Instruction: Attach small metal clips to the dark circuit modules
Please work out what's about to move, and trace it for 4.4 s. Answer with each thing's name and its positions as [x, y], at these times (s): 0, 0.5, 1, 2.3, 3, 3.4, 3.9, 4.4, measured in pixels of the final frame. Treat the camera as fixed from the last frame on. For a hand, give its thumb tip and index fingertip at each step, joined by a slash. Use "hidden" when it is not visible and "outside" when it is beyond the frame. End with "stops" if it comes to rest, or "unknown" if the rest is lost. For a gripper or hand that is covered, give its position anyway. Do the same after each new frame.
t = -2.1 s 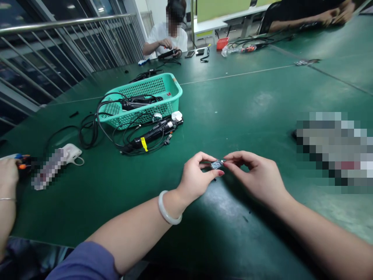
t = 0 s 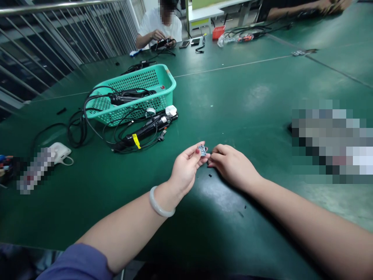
dark circuit module: [202, 150] [215, 162] [216, 163] [204, 154] [209, 160] stops
left hand: [200, 149]/[204, 143] [218, 160]/[217, 155] [216, 160]/[216, 156] [209, 155]/[204, 148] [221, 164]/[212, 156] [221, 165]/[210, 157] [221, 166]/[212, 156] [222, 168]/[211, 157]
right hand: [209, 161]/[210, 165] [224, 156]/[220, 162] [222, 155]/[218, 159] [219, 165]/[216, 171] [225, 165]/[212, 159] [224, 164]/[209, 157] [225, 164]/[212, 157] [227, 159]/[218, 152]

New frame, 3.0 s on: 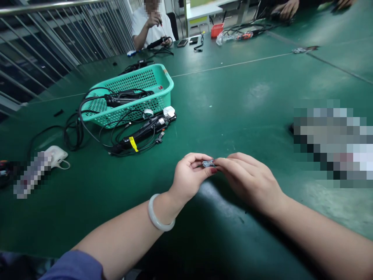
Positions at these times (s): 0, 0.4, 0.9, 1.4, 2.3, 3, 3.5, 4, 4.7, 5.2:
slotted rectangular metal clip: hidden hidden hidden [219, 160] [216, 160] [222, 159] [220, 159] [223, 159] [212, 166] [213, 165]
right hand: [225, 169]/[211, 163] [223, 168]/[208, 161] [225, 168]/[211, 161] [228, 163]/[218, 156] [227, 166]/[214, 156] [226, 157]/[223, 154] [226, 156]/[225, 159] [232, 153]/[228, 159] [224, 163]/[218, 167] [220, 166]/[216, 161]

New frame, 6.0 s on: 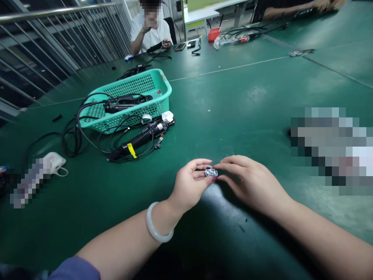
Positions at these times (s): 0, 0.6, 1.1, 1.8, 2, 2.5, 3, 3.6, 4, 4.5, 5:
dark circuit module: [211, 173] [210, 168] [202, 169] [155, 183] [154, 184] [206, 159] [204, 164] [208, 163] [212, 166] [216, 167] [218, 170]
slotted rectangular metal clip: [212, 172] [211, 167] hidden hidden hidden [215, 175] [234, 173] hidden hidden hidden hidden
left hand: [217, 178]/[210, 162] [214, 171]/[210, 158] [208, 171]/[205, 160] [162, 184]/[161, 180] [159, 184]/[158, 180] [212, 160]/[211, 156] [212, 164]/[211, 158] [214, 166]/[212, 157] [220, 173]/[216, 158] [223, 175]/[219, 160] [222, 178]/[221, 161]
right hand: [220, 173]/[213, 168] [218, 171]/[213, 165] [213, 175]/[207, 169] [226, 164]/[220, 161] [227, 162]/[221, 160] [227, 161]/[220, 159] [236, 169]/[229, 165] [224, 175]/[222, 180] [225, 168]/[223, 168] [225, 167]/[224, 164] [222, 172]/[225, 169]

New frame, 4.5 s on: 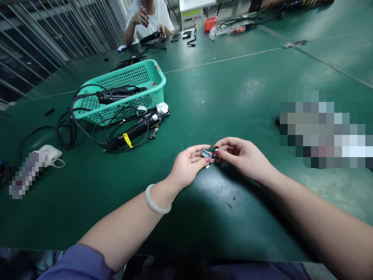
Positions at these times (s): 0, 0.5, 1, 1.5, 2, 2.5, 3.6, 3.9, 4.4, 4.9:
right hand: [214, 153]/[214, 150] [212, 157]/[215, 155] [213, 158]/[213, 157] [215, 158]/[210, 161] [213, 153]/[214, 159] [212, 156]/[219, 166] [213, 157]/[211, 158] [215, 159]/[211, 160] [214, 158]/[212, 161] [214, 159]/[215, 163]

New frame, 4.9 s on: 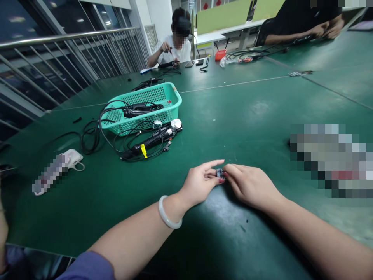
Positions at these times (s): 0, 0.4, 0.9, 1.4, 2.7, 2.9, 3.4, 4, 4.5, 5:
dark circuit module: [220, 173] [221, 176] [221, 176] [221, 174] [217, 166] [219, 169] [219, 170] [219, 170] [215, 168] [207, 162]
left hand: [224, 180]/[223, 161] [223, 182]/[226, 164] [222, 182]/[227, 163] [222, 178]/[226, 164] [221, 168]/[216, 161] [226, 174]/[215, 164] [228, 178]/[217, 166] [229, 179]/[216, 167] [226, 174]/[214, 163] [212, 164]/[207, 155]
right hand: [227, 174]/[227, 179] [229, 174]/[228, 181] [227, 176]/[227, 182] [224, 176]/[230, 186] [226, 168]/[224, 168] [227, 168]/[225, 168] [228, 171]/[225, 170] [227, 173]/[222, 172] [229, 169]/[219, 167] [221, 180]/[219, 184]

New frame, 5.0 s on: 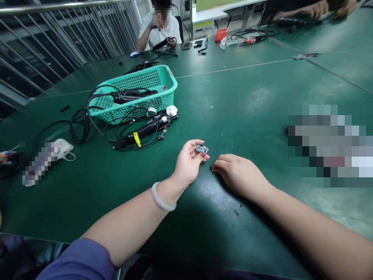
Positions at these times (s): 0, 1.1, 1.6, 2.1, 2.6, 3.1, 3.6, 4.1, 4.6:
dark circuit module: [202, 149] [216, 159] [207, 152] [210, 156] stops
small metal clip: [213, 170] [213, 170] [213, 170] [219, 162] [222, 158] hidden hidden hidden hidden
left hand: [207, 152]/[202, 143] [219, 164]/[215, 150] [210, 154]/[208, 146] [217, 159]/[213, 151] [217, 161]/[215, 153] [219, 164]/[217, 154] [218, 163]/[216, 153] stops
right hand: [216, 168]/[213, 172] [222, 153]/[220, 151] [225, 161]/[221, 166] [227, 160]/[225, 162] [224, 156]/[223, 159] [221, 157]/[216, 160] [215, 156]/[215, 160] [217, 153]/[217, 157] [220, 155]/[220, 160]

